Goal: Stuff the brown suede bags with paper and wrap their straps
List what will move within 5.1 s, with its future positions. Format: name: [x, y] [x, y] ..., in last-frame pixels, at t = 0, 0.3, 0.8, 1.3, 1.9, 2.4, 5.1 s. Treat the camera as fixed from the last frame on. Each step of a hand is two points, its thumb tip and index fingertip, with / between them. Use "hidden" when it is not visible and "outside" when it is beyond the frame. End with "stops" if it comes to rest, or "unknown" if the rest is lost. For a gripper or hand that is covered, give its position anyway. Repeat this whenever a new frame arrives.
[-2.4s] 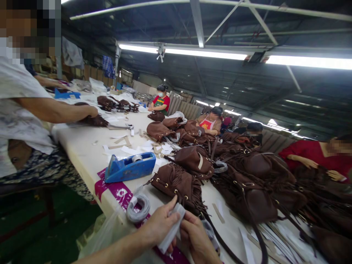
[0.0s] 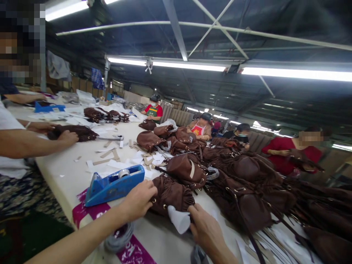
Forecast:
brown suede fringed bag: [172, 197] [174, 198] [174, 191] [175, 188] [176, 192] [175, 194] [118, 133]
brown suede fringed bag: [186, 168] [186, 168] [186, 168] [186, 168] [186, 168] [186, 168] [184, 185]
tan cardboard strip: [193, 170] [193, 170] [193, 170] [193, 170] [193, 170] [193, 170] [206, 180]
left hand: [149, 202]/[154, 199] [155, 210]/[165, 200] [155, 186]/[159, 186] [147, 187]/[158, 178] [153, 186]/[161, 179] [161, 194]/[168, 188] [167, 175]/[173, 175]
right hand: [196, 225]/[190, 220] [191, 228]/[185, 220] [195, 200]/[190, 200] unknown

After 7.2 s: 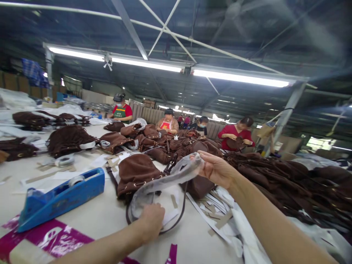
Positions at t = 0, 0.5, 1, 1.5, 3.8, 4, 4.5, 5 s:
white paper strip: [169, 216] [204, 199] hidden hidden [200, 227] stops
left hand: [162, 224]/[163, 218] [197, 212]/[197, 206] [148, 241]/[150, 249] [143, 180]/[151, 173] [157, 198]/[156, 204] unknown
right hand: [198, 157]/[198, 152] [197, 152]/[196, 149] [212, 174]/[207, 169] [215, 184]/[203, 166] unknown

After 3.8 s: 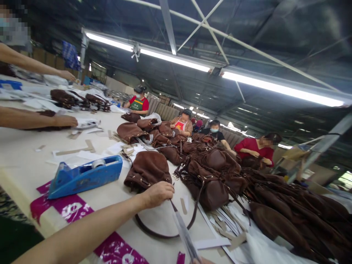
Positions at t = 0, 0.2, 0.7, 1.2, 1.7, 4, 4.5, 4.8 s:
brown suede fringed bag: [150, 172] [150, 172] [152, 175] [154, 177] [153, 177] [178, 188] [175, 186] [169, 178]

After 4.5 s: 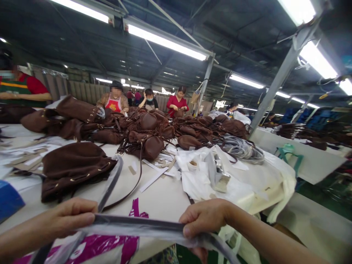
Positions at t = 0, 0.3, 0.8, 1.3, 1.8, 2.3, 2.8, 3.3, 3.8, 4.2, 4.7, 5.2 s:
right hand: [185, 238]/[195, 250] [188, 233]/[198, 239] [154, 202]/[155, 203] [164, 198]/[166, 206] [161, 202]/[160, 209] [163, 200]/[164, 209] [163, 208]/[162, 215] [162, 213]/[160, 216] [164, 210]/[165, 214] [166, 215]/[166, 219] [168, 210]/[166, 215] [168, 212]/[167, 215]

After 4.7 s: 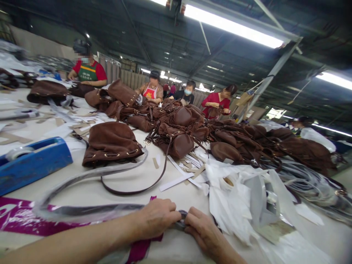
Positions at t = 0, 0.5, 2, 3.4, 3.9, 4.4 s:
left hand: [176, 223]/[176, 221] [173, 223]/[178, 221] [175, 223]/[175, 225] [180, 219]/[181, 220] stops
right hand: [187, 225]/[184, 229] [187, 227]/[185, 230] [190, 230]/[189, 233] [196, 225]/[193, 228] [197, 221]/[194, 223] [198, 225]/[193, 225]

